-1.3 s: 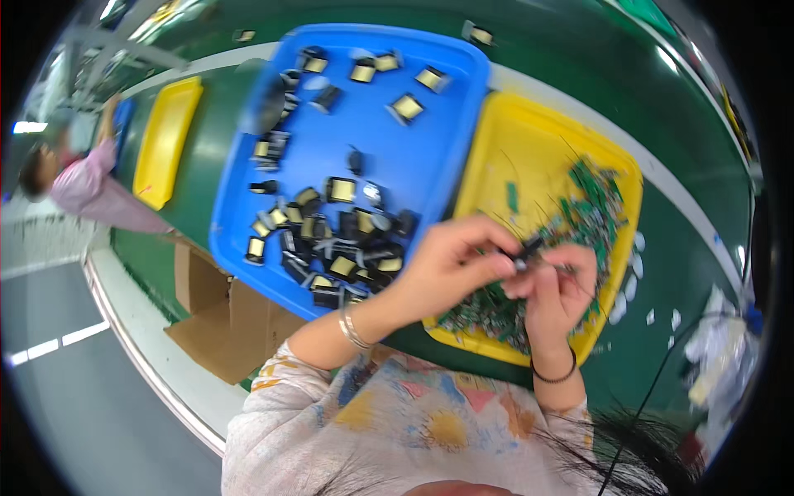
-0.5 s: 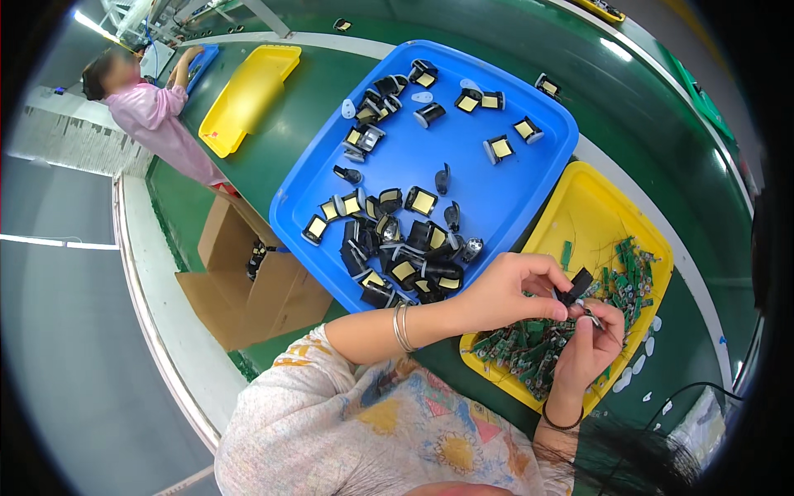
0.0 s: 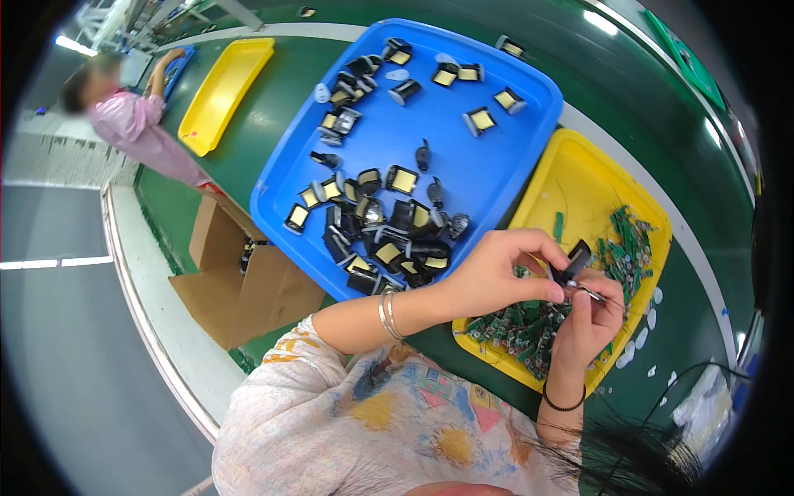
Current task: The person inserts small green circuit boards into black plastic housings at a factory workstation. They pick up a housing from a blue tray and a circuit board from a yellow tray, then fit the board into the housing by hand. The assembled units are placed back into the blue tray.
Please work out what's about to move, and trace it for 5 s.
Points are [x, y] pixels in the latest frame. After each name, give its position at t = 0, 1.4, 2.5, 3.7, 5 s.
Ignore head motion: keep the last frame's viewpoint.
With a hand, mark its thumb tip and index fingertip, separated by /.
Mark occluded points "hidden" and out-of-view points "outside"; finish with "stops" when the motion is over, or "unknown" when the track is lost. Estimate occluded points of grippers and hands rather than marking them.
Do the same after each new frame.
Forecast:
black plastic housing: [574, 263] [582, 261] [560, 246] [549, 254] [566, 267]
green circuit board: [588, 293] [581, 302] [571, 275] [558, 274] [564, 276]
left hand: [555, 299]/[560, 270] [550, 292]/[550, 267] [548, 268]/[543, 253] [544, 272]/[543, 249] [549, 268]/[555, 235]
right hand: [574, 293]/[587, 285] [561, 292]/[568, 291] [580, 277]/[583, 261] [550, 277]/[560, 268] [567, 282]/[570, 275]

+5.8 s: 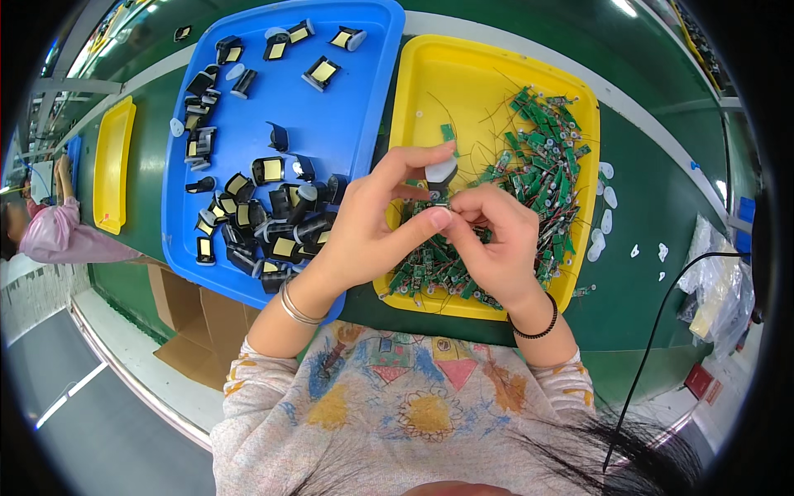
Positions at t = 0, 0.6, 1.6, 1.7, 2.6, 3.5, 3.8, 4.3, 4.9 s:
black plastic housing: [440, 177] [417, 192] [472, 3] [471, 2] [471, 2] hidden hidden hidden hidden
black plastic housing: [278, 136] [278, 136] [308, 120] [306, 121] [327, 119] [439, 166] [440, 166] [436, 185] [421, 173]
green circuit board: [448, 135] [448, 135] [448, 135] [448, 135] [456, 139] [476, 208] [476, 210] [461, 219] [446, 192]
left hand: [438, 204]/[445, 155] [440, 223]/[426, 171] [300, 141]/[302, 130] [294, 125]/[293, 117] [350, 129]/[325, 104] [433, 208]/[427, 176] [434, 209]/[425, 177] [424, 220]/[417, 201] [426, 205]/[415, 168]
right hand: [445, 215]/[453, 210] [438, 227]/[444, 220] [499, 24]/[483, 11] [473, 90]/[454, 87] [458, 135]/[451, 136] [457, 208]/[470, 192] [456, 205]/[473, 193] [446, 222]/[458, 206] [455, 202]/[455, 185]

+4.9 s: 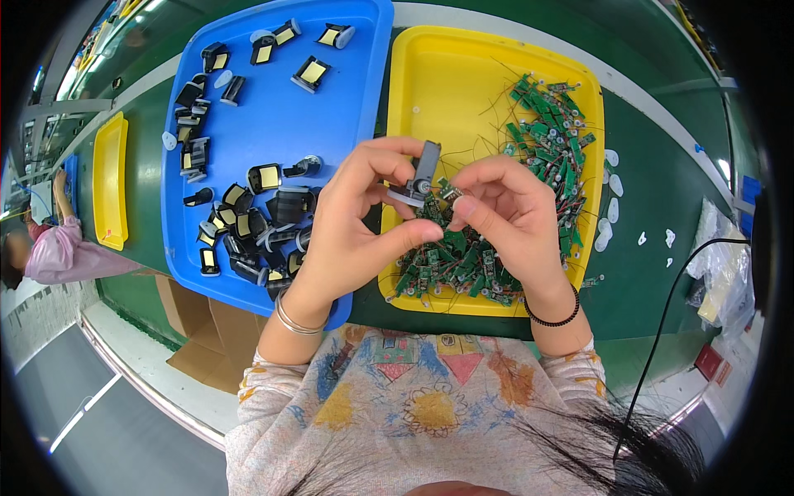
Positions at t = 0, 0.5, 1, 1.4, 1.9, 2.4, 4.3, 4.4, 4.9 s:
black plastic housing: [422, 175] [417, 190] [427, 183] [429, 185] [429, 177] [452, 78] hidden hidden hidden
black plastic housing: [310, 73] [310, 73] [310, 73] [310, 73] [310, 73] [310, 73] [424, 164] [427, 165] [433, 162]
left hand: [429, 208]/[415, 171] [427, 208]/[424, 156] [432, 207]/[428, 149] [436, 206]/[427, 149] [431, 206]/[433, 150] [411, 156]/[377, 83] [422, 206]/[417, 163] [425, 208]/[419, 165] [430, 207]/[422, 165]
right hand: [458, 204]/[457, 186] [460, 210]/[460, 190] [455, 212]/[454, 187] [456, 206]/[448, 196] [444, 216]/[454, 208] [479, 110]/[479, 102] [454, 203]/[458, 177] [456, 200]/[460, 178] [465, 192]/[464, 180]

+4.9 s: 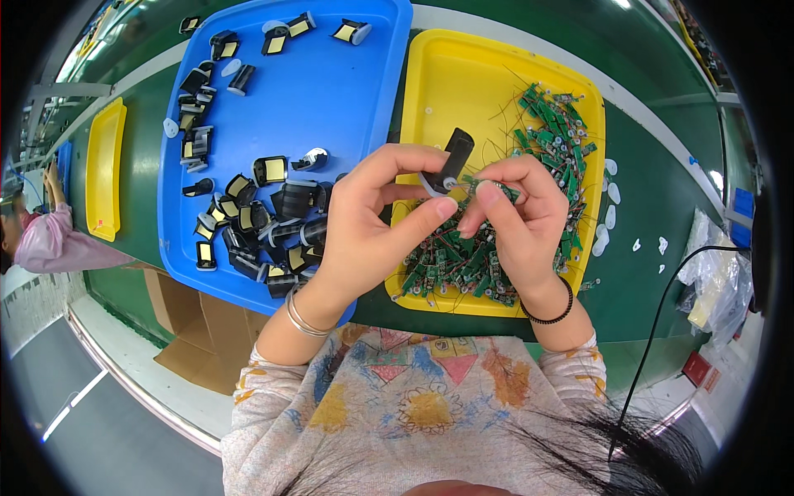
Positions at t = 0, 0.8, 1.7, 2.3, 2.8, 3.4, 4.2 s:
black plastic housing: [452, 161] [451, 182] [457, 177] [444, 171] [434, 182] [445, 178] [438, 178]
green circuit board: [491, 188] [472, 216] [469, 207] [458, 200] [462, 199] [458, 195] [440, 198]
left hand: [447, 205]/[440, 163] [425, 207]/[426, 189] [426, 203]/[435, 183] [440, 203]/[424, 169] [429, 192]/[422, 141] [448, 205]/[445, 142] [440, 211]/[446, 140]
right hand: [481, 192]/[480, 181] [457, 225]/[459, 203] [464, 218]/[466, 194] [463, 209]/[463, 196] [469, 207]/[470, 197] [467, 204]/[473, 187] [449, 216]/[456, 206]

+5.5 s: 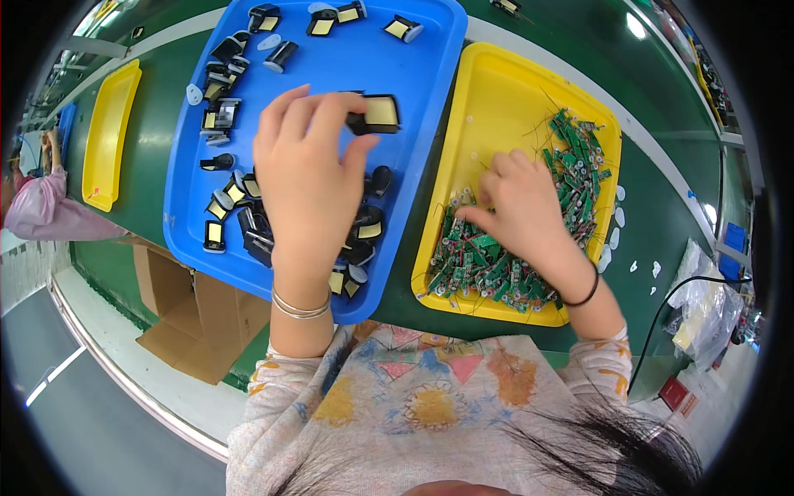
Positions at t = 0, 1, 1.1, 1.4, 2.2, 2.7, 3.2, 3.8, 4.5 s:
black plastic housing: [373, 114] [532, 203] [531, 202] [525, 200] [523, 196] [514, 186] [504, 194] [500, 197] [492, 206]
green circuit board: hidden hidden hidden [540, 240] [520, 230] [522, 216] [522, 233] [518, 223] [516, 218]
left hand: [367, 136]/[356, 107] [516, 236]/[518, 211] [516, 238]/[518, 212] [505, 238]/[510, 206] [506, 219]/[507, 195] [494, 212]/[488, 195] [492, 227]/[469, 215] [498, 228]/[491, 181] [493, 220]/[491, 173]
right hand: [477, 204]/[493, 191] [521, 227]/[532, 225] [519, 228]/[532, 226] [520, 232]/[532, 230] [505, 235]/[520, 228] [513, 221]/[519, 209] [514, 237]/[519, 218] [519, 232]/[518, 212] [521, 222]/[520, 208]

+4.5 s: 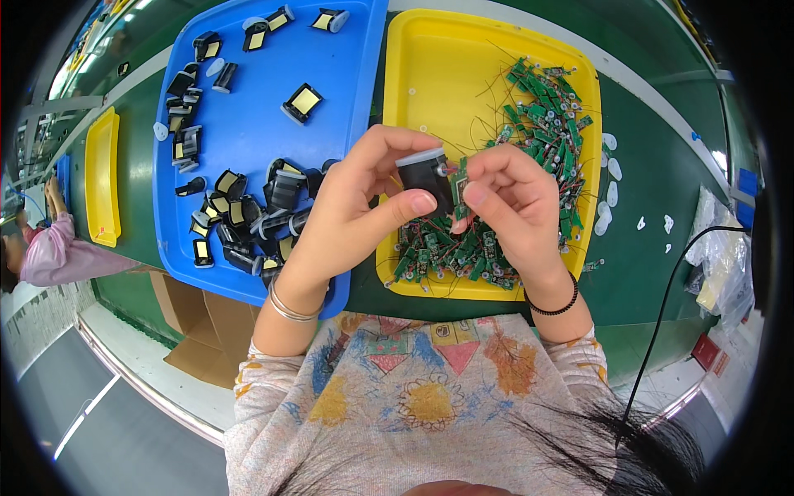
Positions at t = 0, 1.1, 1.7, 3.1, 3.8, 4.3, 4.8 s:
black plastic housing: [426, 181] [423, 173] [427, 174] outside hidden hidden hidden
green circuit board: [459, 188] [428, 191] [434, 205] hidden hidden hidden hidden
black plastic housing: [301, 103] [301, 103] [301, 103] [308, 102] [302, 119] [427, 134] [439, 157]
green circuit board: hidden hidden hidden hidden hidden [496, 166] [481, 176]
left hand: [430, 195]/[425, 144] [428, 205]/[441, 149] [431, 222]/[441, 159] [312, 134]/[312, 107] [298, 126]/[295, 112] [412, 166]/[412, 138] [421, 173]/[429, 164]
right hand: [465, 193]/[464, 176] [438, 208]/[443, 199] [442, 218]/[449, 205] outside [474, 220]/[466, 212] [496, 169]/[498, 124] [474, 191]/[498, 163]

